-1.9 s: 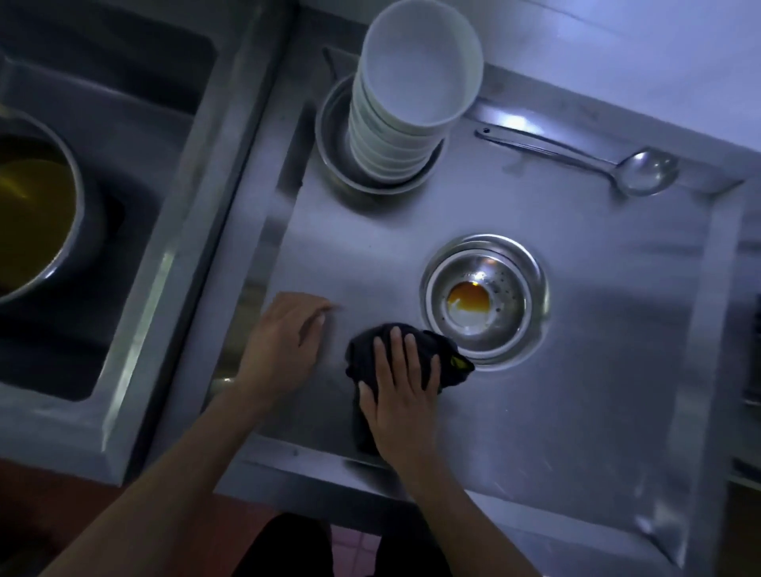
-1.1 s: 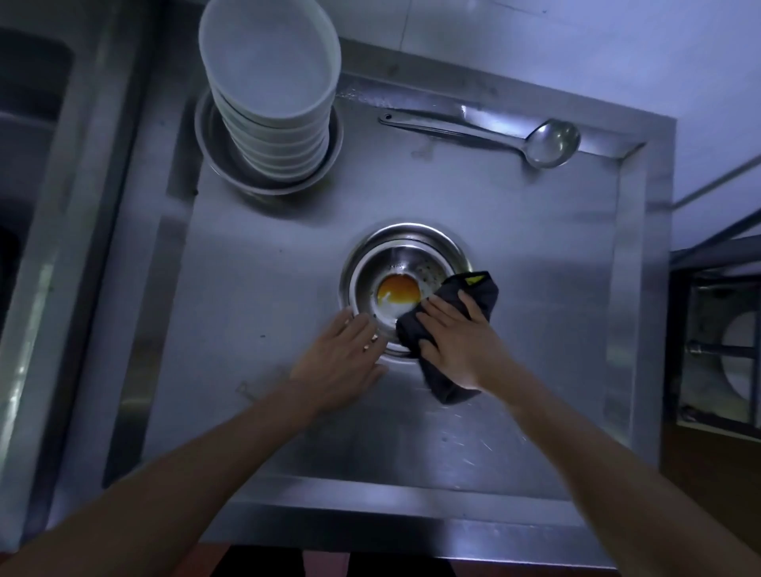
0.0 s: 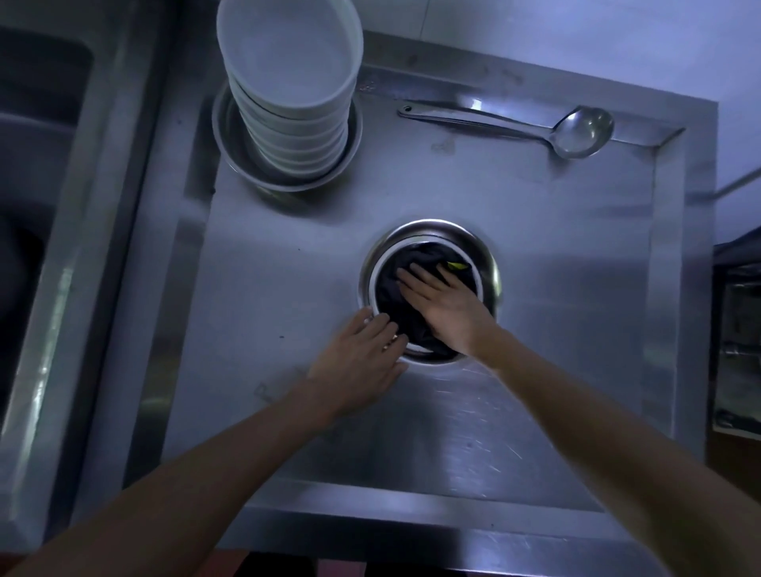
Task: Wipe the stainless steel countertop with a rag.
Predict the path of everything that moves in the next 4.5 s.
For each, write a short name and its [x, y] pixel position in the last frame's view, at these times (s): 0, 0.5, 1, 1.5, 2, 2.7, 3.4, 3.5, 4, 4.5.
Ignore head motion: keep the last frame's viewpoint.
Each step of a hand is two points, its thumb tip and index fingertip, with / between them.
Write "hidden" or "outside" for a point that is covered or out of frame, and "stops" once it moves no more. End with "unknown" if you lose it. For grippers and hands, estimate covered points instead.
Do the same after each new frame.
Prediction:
dark rag with yellow patch: [424, 295] [429, 279] [421, 278] [408, 279] [438, 292] [412, 281] [472, 265] [462, 257] [388, 249] [482, 315]
right hand: [429, 314]/[407, 287] [423, 284]/[419, 242] [435, 304]/[422, 258] [410, 316]/[381, 278] [443, 308]/[462, 272] [411, 300]/[380, 271] [479, 258]/[503, 214] [465, 252]/[484, 207] [374, 249]/[368, 201] [489, 318]/[521, 290]

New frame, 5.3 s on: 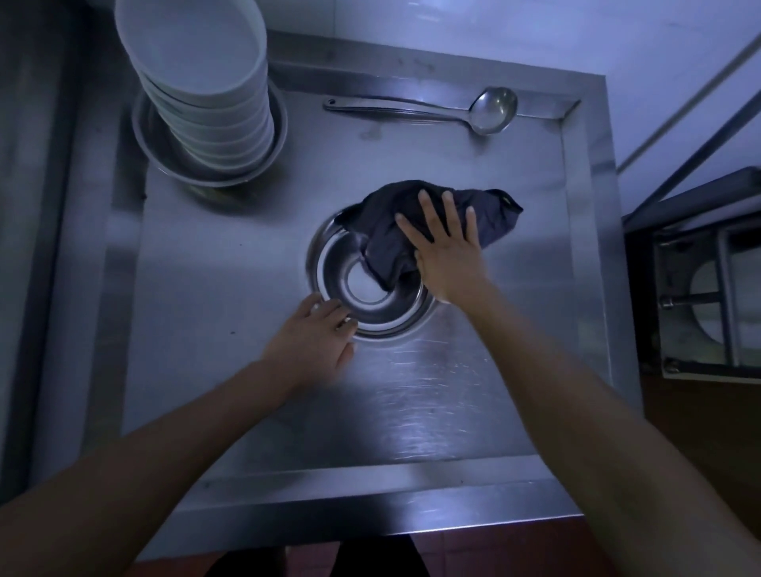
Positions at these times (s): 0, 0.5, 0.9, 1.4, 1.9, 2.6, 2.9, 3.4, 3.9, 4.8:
dark rag with yellow patch: [422, 226] [415, 329] [315, 289] [319, 200] [398, 228] [329, 242] [360, 234] [384, 278] [389, 282] [379, 275]
left hand: [348, 343]/[342, 331] [325, 351]/[329, 321] [247, 350]/[248, 316] [239, 363]/[244, 335] [381, 336]/[368, 333] [375, 348]/[360, 336] [372, 348]/[364, 331] [362, 339]/[362, 334] [398, 300]/[403, 273] [339, 317]/[347, 284]
right hand: [419, 256]/[407, 216] [380, 353]/[390, 318] [291, 331]/[300, 287] [324, 239]/[330, 199] [423, 269]/[407, 234] [363, 259]/[333, 251] [400, 257]/[374, 236] [386, 304]/[392, 292] [434, 318]/[419, 315] [381, 309]/[390, 275]

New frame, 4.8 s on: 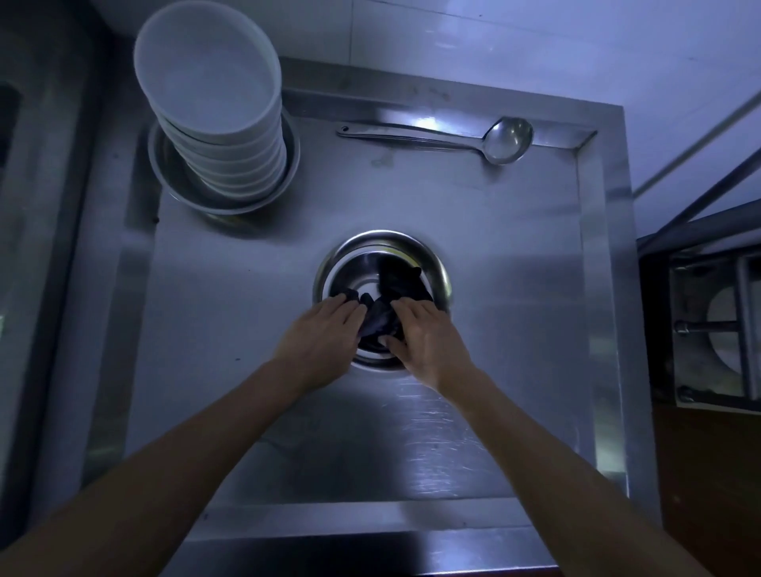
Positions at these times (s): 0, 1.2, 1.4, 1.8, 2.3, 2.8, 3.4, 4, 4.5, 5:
dark rag with yellow patch: [386, 303] [360, 274] [395, 285] [358, 279] [437, 285] [389, 231] [496, 321] [445, 309] [415, 328] [474, 357]
left hand: [344, 345]/[353, 311] [354, 344]/[339, 340] [354, 344]/[339, 340] [354, 345]/[339, 345] [352, 348]/[339, 346] [350, 355]/[352, 344] [352, 355]/[342, 358] [377, 374]/[366, 377] [361, 381]/[349, 389] [353, 379]/[354, 378]
right hand: [386, 338]/[397, 303] [379, 284]/[361, 253] [415, 306]/[402, 271] [371, 297]/[354, 262] [453, 320]/[456, 270] [342, 256]/[373, 190] [495, 312]/[499, 296] [419, 300]/[406, 273] [397, 328]/[408, 307] [483, 329]/[474, 312]

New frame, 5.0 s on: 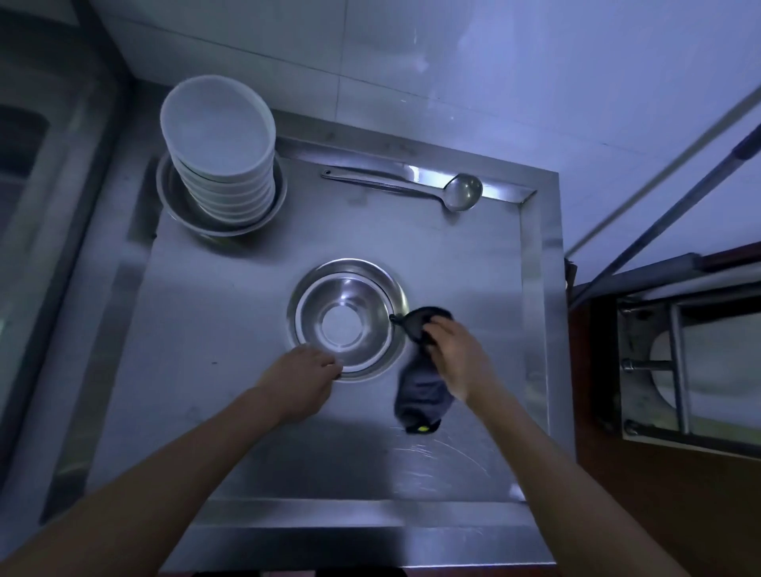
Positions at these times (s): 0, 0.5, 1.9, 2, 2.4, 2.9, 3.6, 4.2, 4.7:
dark rag with yellow patch: [423, 371] [424, 375] [281, 277] [270, 291] [240, 301] [244, 297] [244, 297] [244, 297] [256, 280]
stack of white bowls in a steel basin: [221, 163] [221, 163] [221, 163] [221, 163] [221, 163] [220, 159] [171, 260] [170, 345] [176, 350]
left hand: [317, 387]/[318, 387] [325, 385]/[331, 377] [184, 270]/[193, 252] [181, 263]/[187, 245] [166, 228]/[162, 205] [155, 113]/[190, 126] [95, 234]/[125, 227] [58, 339]/[97, 321] [127, 250]/[141, 245]
right hand: [434, 349]/[428, 334] [402, 396]/[416, 355] [272, 300]/[266, 275] [260, 314]/[254, 287] [255, 292]/[252, 265] [274, 114]/[263, 128] [209, 220]/[209, 234] [218, 313]/[207, 305] [229, 278]/[226, 253]

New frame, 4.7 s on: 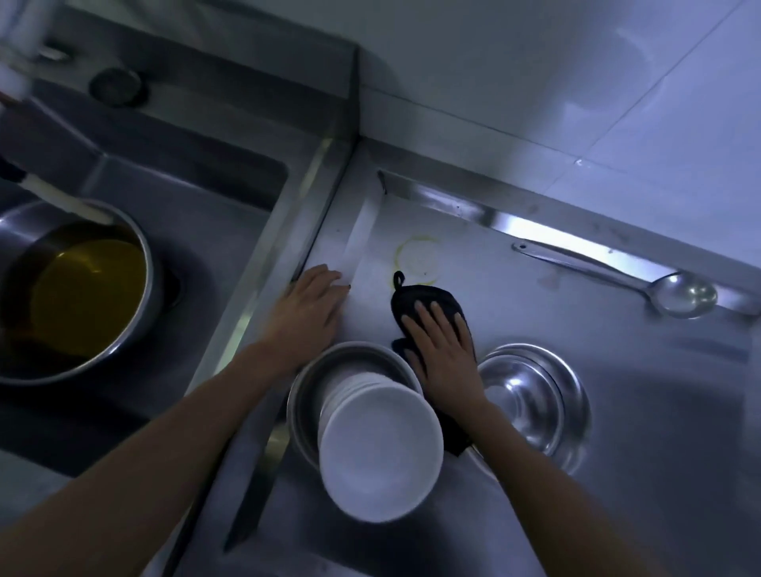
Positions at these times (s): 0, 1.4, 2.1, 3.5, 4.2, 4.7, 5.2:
dark rag with yellow patch: [433, 351] [411, 239] [420, 252] [449, 519] [455, 517] stops
stack of white bowls in a steel basin: [365, 426] [365, 426] [365, 426] [365, 426] [370, 420] [433, 249] [442, 229]
left hand: [334, 307]/[340, 298] [363, 290]/[369, 283] [377, 293]/[373, 294] [293, 393]/[300, 367] [324, 374]/[340, 376] [400, 210]/[421, 215] [378, 209]/[389, 223]
right hand: [410, 346]/[408, 316] [397, 230]/[397, 203] [401, 235]/[405, 207] [425, 518]/[425, 468] [437, 399]/[419, 386] [487, 225]/[475, 232] [507, 244]/[497, 240]

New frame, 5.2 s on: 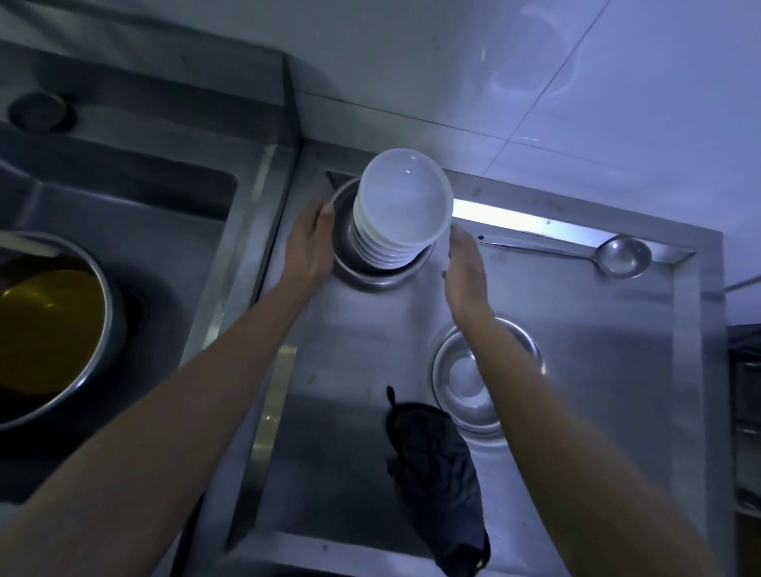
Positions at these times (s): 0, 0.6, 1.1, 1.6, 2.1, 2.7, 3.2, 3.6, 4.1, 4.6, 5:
dark rag with yellow patch: [438, 482] [417, 416] [326, 409] [599, 472] [595, 380] [579, 477] [588, 397] [533, 493] [616, 558] outside outside
left hand: [328, 208]/[341, 220] [313, 370]/[321, 361] [260, 405]/[274, 391] [443, 470]/[442, 457] [447, 439]/[434, 417] [440, 442]/[433, 415] [414, 471]/[406, 442] [427, 505]/[420, 478] [503, 557]/[482, 513] outside/[597, 568] outside
right hand: [450, 228]/[444, 224] [390, 430]/[392, 390] [297, 424]/[300, 382] [577, 469]/[590, 440] [571, 374]/[590, 350] [554, 472]/[570, 442] [563, 395]/[579, 367] [500, 495]/[520, 455] [608, 569]/[610, 527] outside outside

